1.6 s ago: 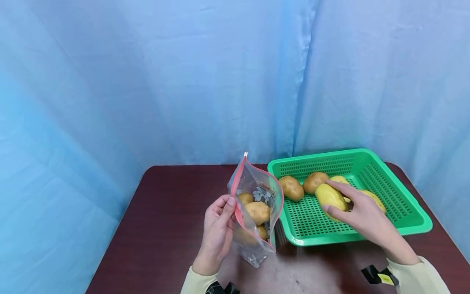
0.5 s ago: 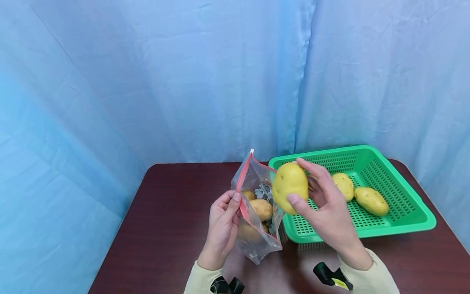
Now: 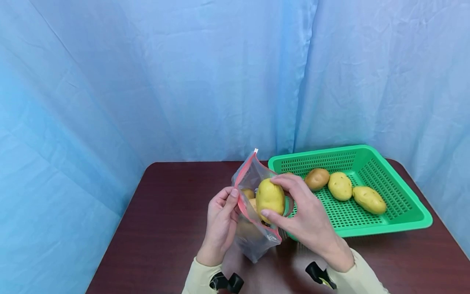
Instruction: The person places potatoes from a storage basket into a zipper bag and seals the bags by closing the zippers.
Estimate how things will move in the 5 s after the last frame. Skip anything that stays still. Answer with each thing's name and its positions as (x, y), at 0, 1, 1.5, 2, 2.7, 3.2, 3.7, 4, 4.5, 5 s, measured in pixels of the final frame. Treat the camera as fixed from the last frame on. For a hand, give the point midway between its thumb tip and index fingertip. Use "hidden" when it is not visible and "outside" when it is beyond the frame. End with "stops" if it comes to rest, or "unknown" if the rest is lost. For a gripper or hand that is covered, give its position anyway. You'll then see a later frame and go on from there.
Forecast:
smooth yellow potato: (270, 200) (252, 234) (240, 236) (243, 234) stops
long bumpy yellow potato: (369, 199) (369, 199) (369, 199) (369, 199) (369, 199) (369, 199) (367, 196) (366, 196) (365, 194) (369, 187)
left hand: (243, 190) (235, 183) (245, 196) stops
right hand: (270, 197) (288, 192) (283, 198) (327, 192) (355, 188) (357, 188) (357, 187) (357, 190) (361, 191) (364, 183)

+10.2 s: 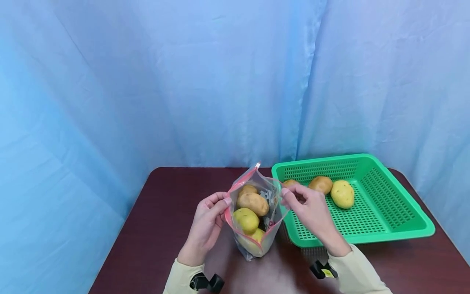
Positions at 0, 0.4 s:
right hand: (286, 193) (303, 189)

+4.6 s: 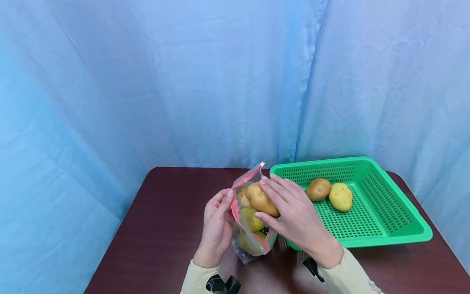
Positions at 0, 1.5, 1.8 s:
right hand: (263, 198) (279, 191) (287, 199)

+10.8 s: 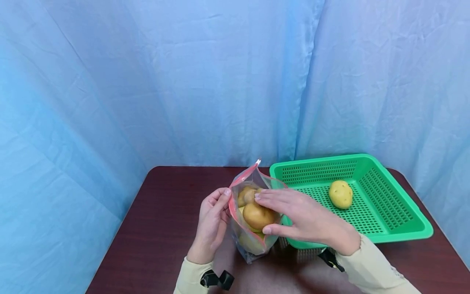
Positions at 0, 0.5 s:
oval brown potato: (259, 216) (257, 234)
right hand: (263, 215) (291, 200)

